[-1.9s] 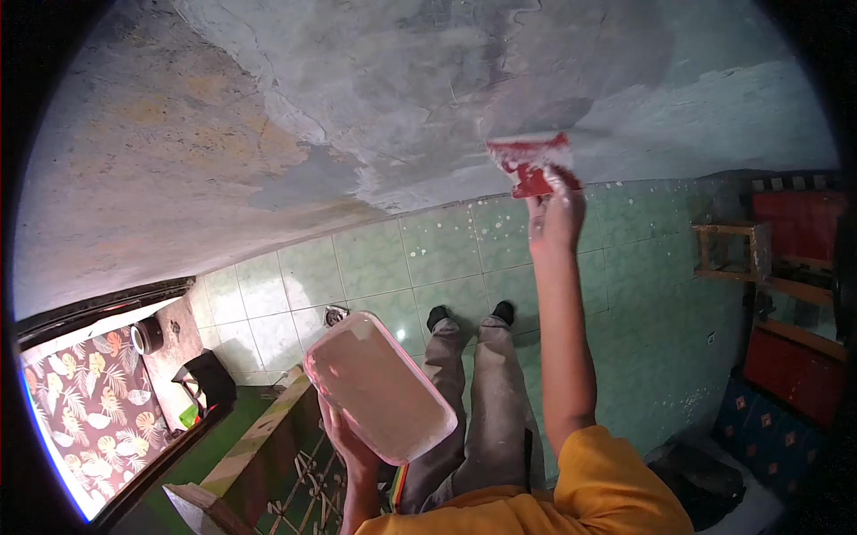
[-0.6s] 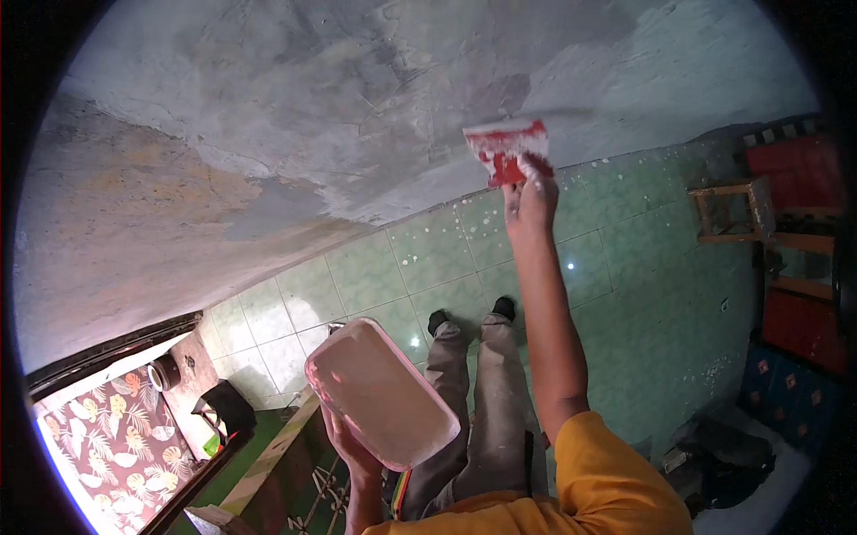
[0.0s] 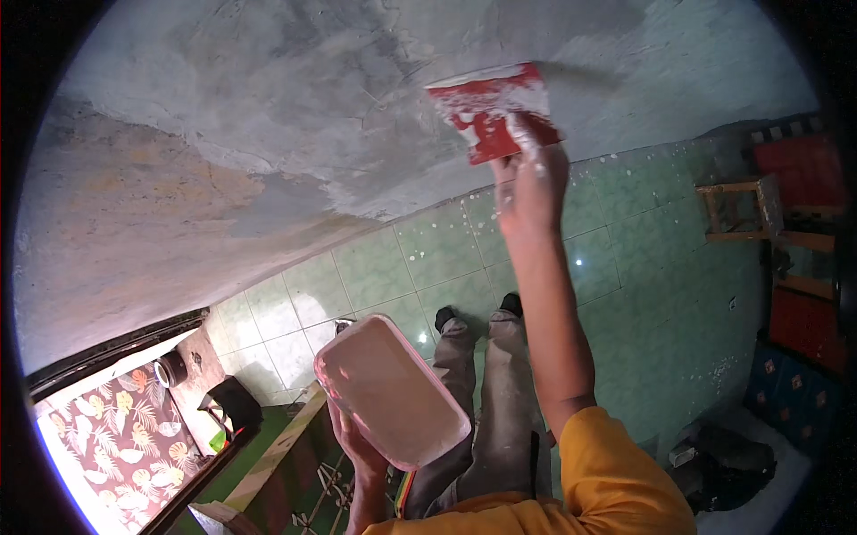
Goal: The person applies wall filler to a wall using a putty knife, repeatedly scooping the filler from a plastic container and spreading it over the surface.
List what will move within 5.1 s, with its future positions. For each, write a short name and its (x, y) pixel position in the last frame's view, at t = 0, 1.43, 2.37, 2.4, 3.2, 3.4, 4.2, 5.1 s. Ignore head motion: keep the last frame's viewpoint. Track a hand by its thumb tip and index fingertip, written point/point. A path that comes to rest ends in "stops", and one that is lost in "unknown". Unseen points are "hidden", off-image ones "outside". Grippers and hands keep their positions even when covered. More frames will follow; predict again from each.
pink plastic filler container: (391, 391) (478, 373) (660, 358) (660, 360) (495, 386) (471, 368) (482, 366) (480, 362)
red putty knife: (495, 111) (699, 227) (743, 324) (746, 316) (567, 167) (539, 128) (581, 100) (575, 128)
left hand: (337, 401)/(344, 377) (384, 395)/(375, 327) (625, 398)/(546, 319) (623, 402)/(544, 321) (452, 419)/(431, 370) (419, 388)/(411, 355) (447, 386)/(419, 357) (399, 387)/(403, 340)
right hand: (513, 121)/(510, 113) (735, 230)/(719, 209) (758, 314)/(760, 271) (767, 305)/(766, 269) (580, 165)/(577, 161) (544, 119)/(542, 117) (595, 100)/(592, 93) (582, 121)/(578, 118)

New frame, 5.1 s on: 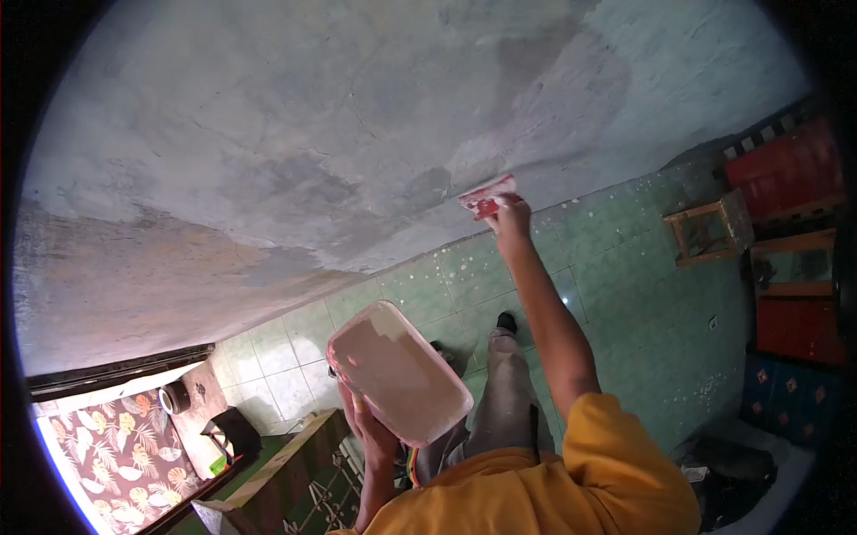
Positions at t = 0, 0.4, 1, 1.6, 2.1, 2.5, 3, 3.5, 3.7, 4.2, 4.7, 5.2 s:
pink plastic filler container: (399, 373) (387, 376) (378, 377) (367, 393) (360, 392) (354, 389) (355, 388) (353, 389) (353, 383) (379, 368) (364, 350) (385, 308)
red putty knife: (489, 197) (493, 152) (474, 167) (450, 203) (474, 180) (493, 157) (489, 151) (486, 133) (508, 142) (489, 136) (487, 147) (512, 277)
left hand: (344, 384)/(352, 359) (331, 389)/(335, 363) (325, 392)/(330, 365) (318, 411)/(321, 385) (309, 412)/(314, 383) (316, 411)/(305, 382) (293, 408)/(303, 376) (293, 414)/(296, 375) (293, 410)/(294, 373) (322, 399)/(319, 365) (304, 372)/(297, 332) (319, 321)/(306, 268)
right hand: (493, 190)/(493, 187) (508, 152)/(506, 146) (482, 159)/(479, 157) (450, 199)/(451, 195) (482, 175)/(482, 172) (503, 160)/(502, 152) (497, 143)/(495, 137) (490, 119)/(489, 120) (521, 144)/(520, 140) (497, 136)/(494, 129) (495, 139)/(491, 133) (543, 267)/(546, 244)

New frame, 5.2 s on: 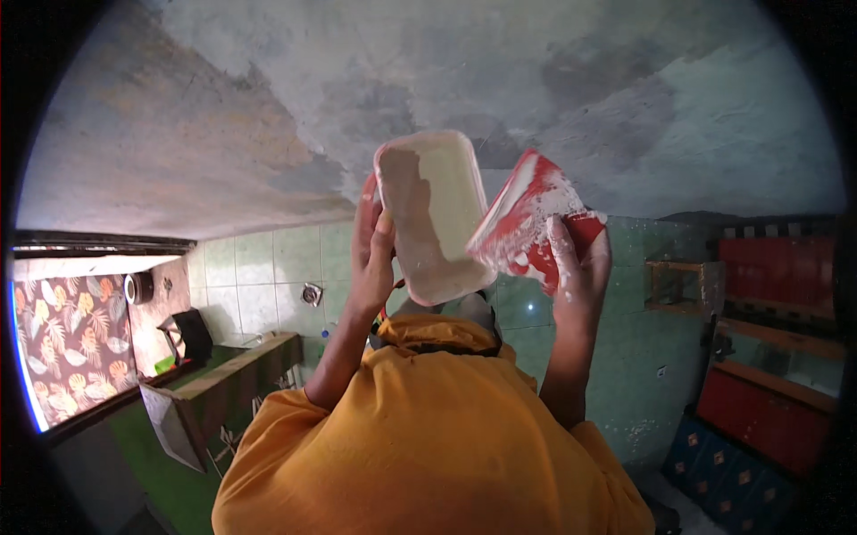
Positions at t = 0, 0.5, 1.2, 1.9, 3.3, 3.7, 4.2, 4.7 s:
pink plastic filler container: (434, 217) (435, 215) (447, 250) (398, 253) (374, 250) (357, 272) (371, 258) (359, 281)
red putty knife: (533, 222) (460, 215) (549, 207) (558, 130) (525, 132) (470, 177) (524, 113) (453, 185)
left hand: (386, 206)/(378, 169) (401, 215)/(389, 179) (394, 249)/(385, 222) (345, 255)/(352, 234) (323, 247)/(336, 228) (311, 268)/(319, 249) (320, 255)/(324, 234) (313, 282)/(319, 260)
right hand: (557, 220)/(560, 210) (462, 214)/(475, 190) (564, 205)/(564, 201) (569, 132)/(567, 128) (534, 137)/(537, 131) (470, 174)/(472, 171) (536, 120)/(536, 114) (455, 181)/(457, 179)

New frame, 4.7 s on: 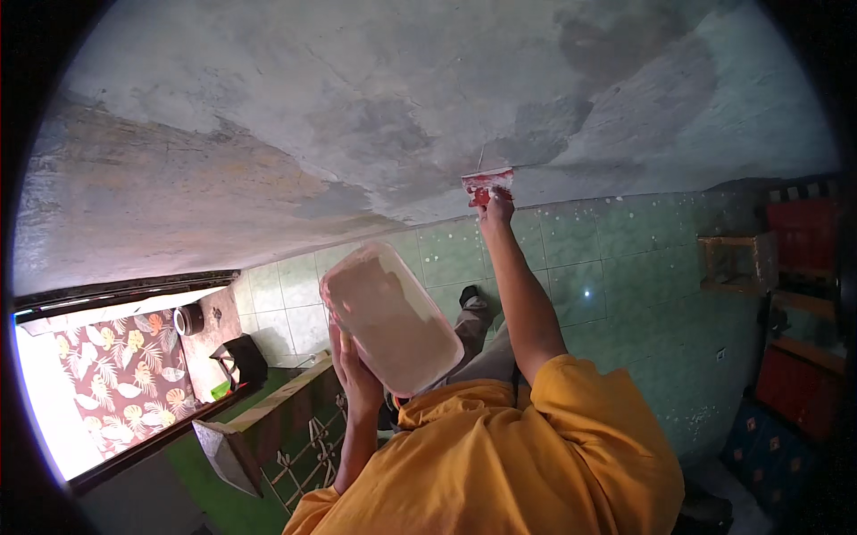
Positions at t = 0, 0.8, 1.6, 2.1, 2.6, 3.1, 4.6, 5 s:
pink plastic filler container: (391, 318) (409, 289) (559, 260) (610, 288) (600, 284) (549, 278) (410, 359) (419, 363)
red putty knife: (489, 186) (524, 136) (620, 258) (703, 211) (663, 257) (613, 299) (485, 197) (484, 178)
left hand: (340, 327)/(347, 299) (352, 301)/(361, 270) (489, 270)/(478, 227) (572, 281)/(534, 229) (598, 257)/(554, 211) (516, 265)/(497, 244) (376, 359)/(381, 350) (384, 365)/(388, 353)
right hand: (490, 182)/(492, 179) (554, 147)/(546, 131) (623, 265)/(620, 224) (722, 197)/(719, 167) (672, 231)/(662, 198) (621, 280)/(602, 272) (489, 199)/(490, 194) (485, 175)/(484, 168)

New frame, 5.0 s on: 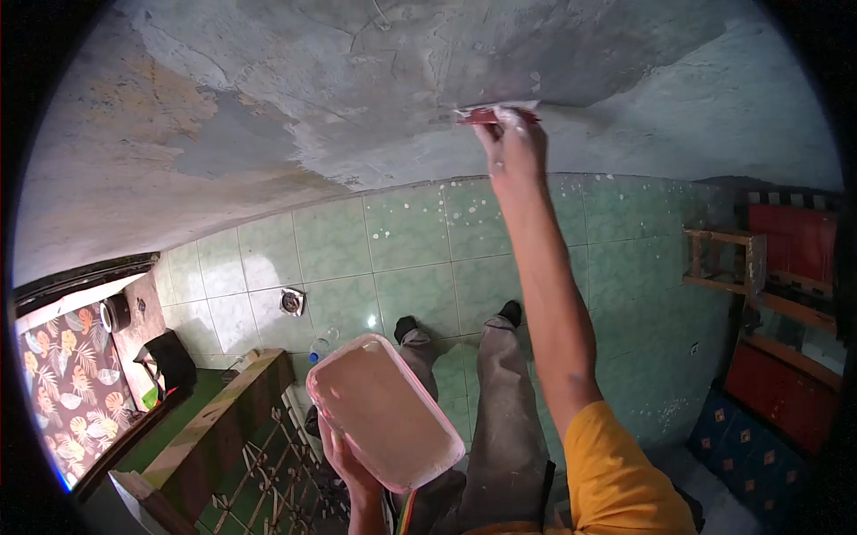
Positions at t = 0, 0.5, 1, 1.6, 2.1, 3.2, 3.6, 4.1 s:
pink plastic filler container: (384, 413) (402, 417) (404, 417) (394, 414) (386, 417) (366, 419) (366, 416) (364, 411)
red putty knife: (497, 114) (499, 142) (487, 156) (490, 161) (502, 142) (438, 128) (462, 163) (496, 165)
left hand: (329, 425)/(332, 395) (347, 427)/(349, 402) (349, 427)/(348, 398) (336, 421)/(341, 391) (334, 427)/(331, 395) (308, 426)/(315, 403) (310, 426)/(317, 400) (310, 418)/(315, 390)
right hand: (499, 109)/(498, 100) (501, 138)/(505, 130) (488, 152)/(487, 147) (490, 157)/(492, 149) (509, 149)/(510, 139) (443, 123)/(445, 114) (463, 161)/(464, 155) (501, 166)/(504, 158)

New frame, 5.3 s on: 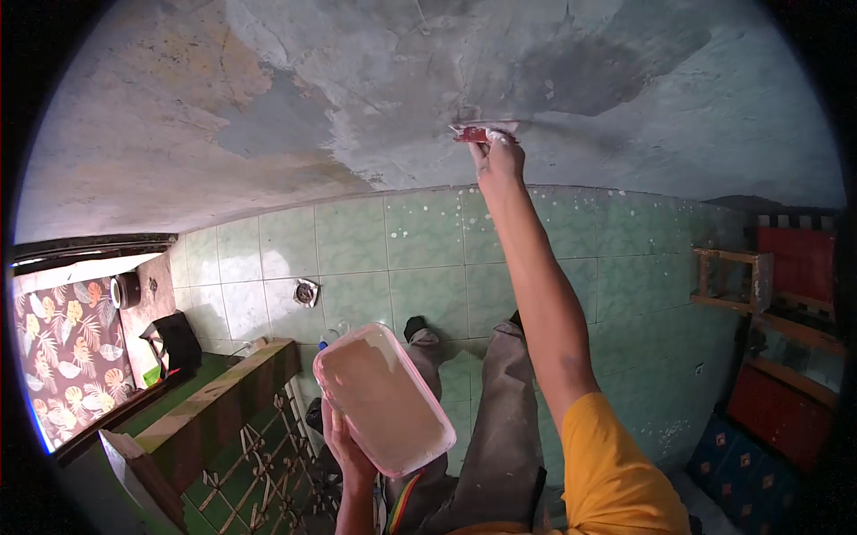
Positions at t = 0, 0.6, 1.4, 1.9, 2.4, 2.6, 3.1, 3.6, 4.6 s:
pink plastic filler container: (384, 399) (354, 398) (513, 462) (634, 494) (650, 506) (646, 491) (655, 480) (652, 465) (619, 491)
red putty knife: (485, 131) (497, 153) (606, 432) (738, 465) (690, 505) (680, 509) (684, 500) (721, 476) (711, 409)
left hand: (329, 404)/(338, 378) (298, 404)/(310, 376) (452, 484)/(431, 423) (585, 534)/(569, 474) outside/(586, 499) (609, 529)/(588, 477) (625, 514)/(607, 464) (600, 517)/(587, 447) (570, 530)/(545, 475)
right hand: (488, 130)/(490, 124) (502, 146)/(506, 142) (634, 417)/(625, 401) (761, 461)/(765, 433) (697, 506)/(713, 482) (686, 509)/(705, 482) (693, 500)/(712, 467) (727, 479)/(749, 442) (739, 399)/(732, 385)

